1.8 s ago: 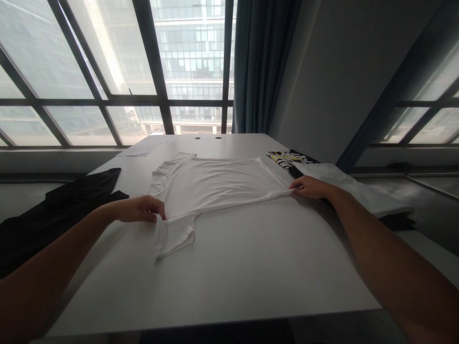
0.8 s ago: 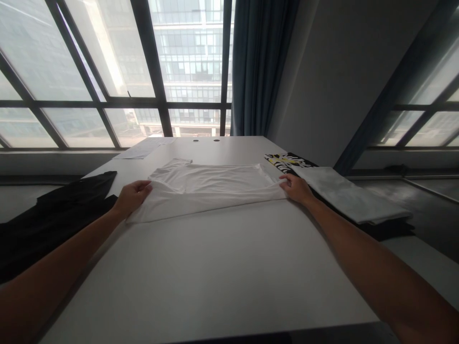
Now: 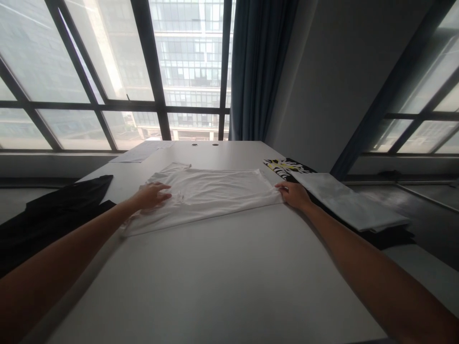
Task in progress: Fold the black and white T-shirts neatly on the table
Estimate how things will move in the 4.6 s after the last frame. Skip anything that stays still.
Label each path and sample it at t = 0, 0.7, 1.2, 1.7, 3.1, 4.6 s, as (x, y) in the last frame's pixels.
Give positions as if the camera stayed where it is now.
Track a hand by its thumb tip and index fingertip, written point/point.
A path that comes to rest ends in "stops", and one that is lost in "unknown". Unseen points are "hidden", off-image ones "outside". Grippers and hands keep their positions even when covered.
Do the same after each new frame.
left hand: (173, 196)/(170, 191) (170, 176)/(164, 177) (165, 177)/(162, 177) (170, 212)/(171, 202) (132, 231)/(137, 218) (137, 213)/(140, 208)
right hand: (280, 189)/(274, 187) (279, 183)/(272, 176) (276, 185)/(271, 174) (267, 189)/(264, 183) (281, 190)/(278, 181) (182, 179)/(178, 175)

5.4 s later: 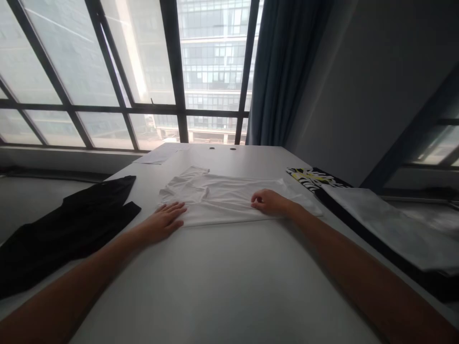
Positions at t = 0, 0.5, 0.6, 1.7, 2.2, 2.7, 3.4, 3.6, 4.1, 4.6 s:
white T-shirt: (229, 201) (228, 200) (227, 200) (231, 206) (232, 214) (228, 209) (234, 215) stops
left hand: (183, 221)/(188, 209) (180, 223)/(183, 206) (179, 223)/(183, 206) (180, 219)/(175, 220) (194, 177)/(188, 173) (190, 153)/(190, 156) (182, 204)/(183, 208) (174, 201)/(171, 209) (177, 204)/(176, 206) (174, 194)/(173, 193)
right hand: (252, 205)/(253, 205) (276, 207)/(278, 202) (283, 207)/(286, 203) (319, 217)/(315, 216) (282, 190)/(281, 187) (283, 190)/(284, 188) (296, 197)/(290, 194) (298, 198)/(294, 195) (310, 200)/(307, 198) (299, 192)/(298, 190)

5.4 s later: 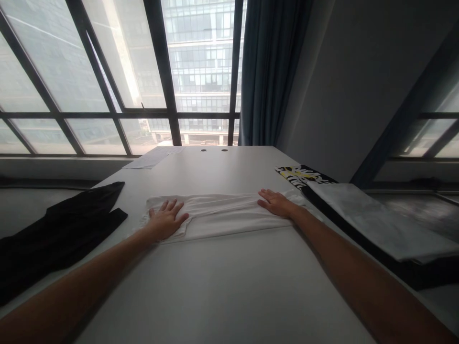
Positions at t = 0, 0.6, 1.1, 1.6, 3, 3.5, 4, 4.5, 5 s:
white T-shirt: (222, 216) (242, 213) (245, 209) (239, 211) (209, 197) (211, 197) (214, 198) (216, 200) (218, 202)
left hand: (189, 215)/(184, 204) (195, 188)/(199, 186) (207, 175)/(210, 172) (219, 182)/(212, 178) (221, 233)/(223, 220) (218, 228)/(212, 232) (217, 214)/(215, 220) (221, 237)/(221, 240) (205, 247)/(214, 235)
right hand: (258, 203)/(257, 196) (286, 212)/(292, 212) (285, 215)/(292, 216) (272, 222)/(281, 221) (229, 228)/(225, 224) (233, 229)/(229, 224) (242, 228)/(236, 218) (259, 232)/(256, 233) (258, 222)/(240, 215)

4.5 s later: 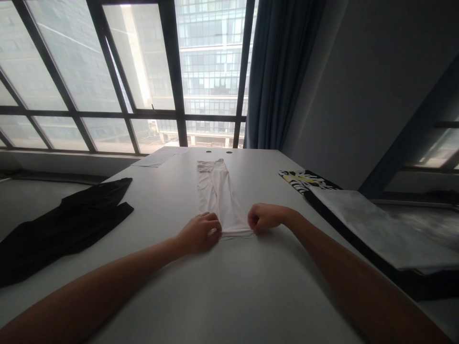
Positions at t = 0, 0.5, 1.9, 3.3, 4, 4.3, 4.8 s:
left hand: (220, 233)/(220, 236) (204, 242)/(214, 231) (199, 216)/(199, 205) (218, 212)/(218, 196) (192, 203)/(201, 196) (197, 204)/(203, 206) (198, 189)/(198, 192)
right hand: (257, 231)/(255, 231) (257, 222)/(240, 213) (238, 212)/(233, 211) (216, 200)/(218, 189) (238, 199)/(230, 194) (233, 201)/(228, 203) (232, 193)/(232, 194)

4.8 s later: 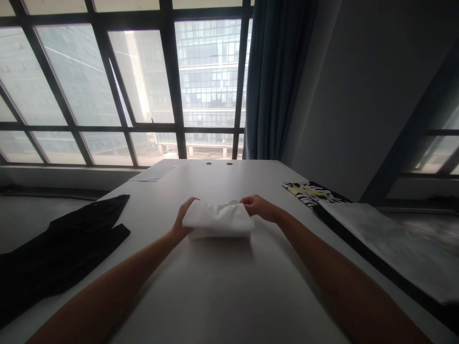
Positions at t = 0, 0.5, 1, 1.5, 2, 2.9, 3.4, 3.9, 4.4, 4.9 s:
white T-shirt: (219, 218) (223, 229) (222, 239) (219, 236) (222, 232) (222, 227) stops
left hand: (201, 208)/(202, 211) (211, 217)/(202, 227) (203, 242)/(191, 253) (229, 250)/(220, 227) (226, 259)/(226, 229) (226, 232)/(221, 217) (201, 234)/(197, 219) (210, 240)/(210, 221) (208, 238)/(204, 221) (202, 232)/(201, 221)
right hand: (238, 211)/(238, 212) (236, 215)/(238, 206) (246, 227)/(243, 216) (220, 224)/(218, 213) (224, 213)/(225, 205) (227, 218)/(229, 208) (234, 218)/(242, 210) (222, 227)/(224, 214) (225, 226)/(233, 213) (235, 219)/(240, 214)

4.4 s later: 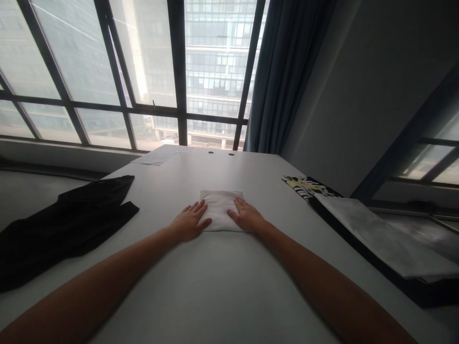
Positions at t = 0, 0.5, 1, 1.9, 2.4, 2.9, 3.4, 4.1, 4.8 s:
white T-shirt: (222, 211) (223, 210) (226, 212) (318, 188) stops
black T-shirt: (70, 226) (70, 226) (70, 226) (70, 226) (70, 226) (44, 240) (213, 204) (221, 202) (226, 202)
left hand: (212, 220)/(207, 205) (206, 214)/(205, 205) (203, 210)/(205, 206) (206, 212)/(207, 210) (205, 214)/(206, 209) (160, 200)/(158, 193) (215, 217)/(214, 205) (158, 196)/(143, 193) (175, 201)/(175, 203)
right hand: (227, 210)/(234, 200) (236, 205)/(240, 201) (240, 200)/(237, 196) (322, 183)/(326, 182) (256, 203)/(255, 199) (259, 205)/(256, 201) (244, 209)/(244, 200) (279, 202)/(279, 203) (272, 204)/(270, 191)

